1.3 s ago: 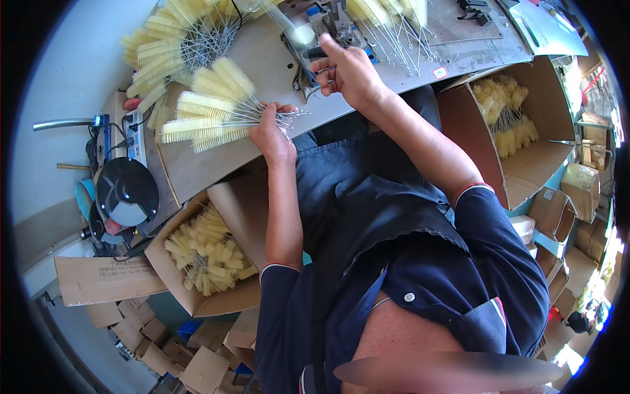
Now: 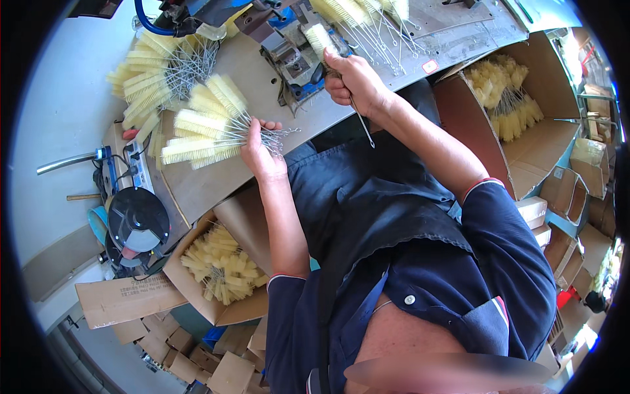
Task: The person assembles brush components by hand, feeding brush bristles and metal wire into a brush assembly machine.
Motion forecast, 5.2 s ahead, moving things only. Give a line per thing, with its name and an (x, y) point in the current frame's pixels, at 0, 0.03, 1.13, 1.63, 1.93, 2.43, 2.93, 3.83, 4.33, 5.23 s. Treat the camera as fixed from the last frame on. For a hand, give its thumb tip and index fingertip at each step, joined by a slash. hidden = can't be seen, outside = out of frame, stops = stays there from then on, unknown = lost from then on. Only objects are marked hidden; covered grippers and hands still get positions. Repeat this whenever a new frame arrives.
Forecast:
bunch of yellow wire-handled brushes: (215, 126) (215, 126) (247, 121) (236, 138) (223, 167) (216, 148) (215, 144) (217, 137) stops
yellow wire-handled bottle brush: hidden hidden (275, 88) (326, 69) (337, 61) (301, 80) (299, 70) (334, 57) (339, 58) (376, 18)
small black hand tool: (320, 70) (320, 71) hidden (309, 59) (323, 47) (280, 77) (277, 73) (343, 51) (347, 46) outside
left hand: (253, 120)/(257, 119) (253, 120)/(257, 118) (310, 133)/(308, 130) (290, 136)/(286, 126) (269, 148)/(267, 145) (256, 130)/(258, 129) (258, 129)/(256, 128) stops
right hand: (325, 52)/(336, 72) (326, 50)/(337, 69) (263, 105)/(295, 103) (326, 44)/(316, 66) (341, 36)/(327, 56) (292, 53)/(290, 69) (299, 38)/(276, 66) (331, 50)/(338, 78) (333, 45)/(341, 67) (364, 4)/(380, 21)

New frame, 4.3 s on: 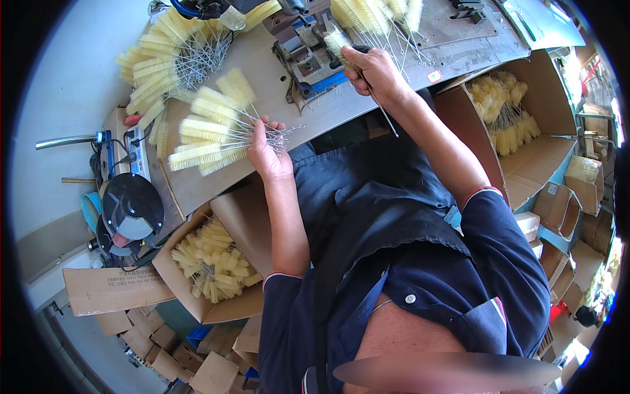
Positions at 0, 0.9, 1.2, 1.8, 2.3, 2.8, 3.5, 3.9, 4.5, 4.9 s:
bunch of yellow wire-handled brushes: (222, 128) (223, 127) (232, 125) (230, 189) (206, 148) (207, 147) (207, 134) stops
yellow wire-handled bottle brush: (349, 61) (387, 26) hidden hidden hidden hidden hidden hidden hidden hidden
yellow wire-handled bottle brush: hidden hidden (260, 86) (319, 65) (305, 69) (299, 67) (343, 61) (344, 60) (356, 55) (391, 21)
small black hand tool: (358, 50) (399, 9) (326, 58) (303, 66) (288, 73) (283, 72) (331, 70) (335, 65) (344, 65) outside
left hand: (257, 121)/(258, 119) (263, 121)/(262, 120) (282, 133)/(281, 129) (272, 163)/(281, 161) (248, 126)/(251, 127) (249, 126)/(253, 126) (236, 133)/(250, 127) (238, 131)/(252, 126) (242, 129)/(248, 126) (248, 128)/(249, 127)
right hand: (345, 48)/(351, 71) (378, 12)/(391, 30) (315, 63)/(321, 78) (312, 57)/(312, 81) (299, 54)/(303, 74) (301, 46)/(286, 65) (340, 50)/(341, 69) (339, 46)/(345, 61) (352, 47)/(357, 64) outside/(406, 1)

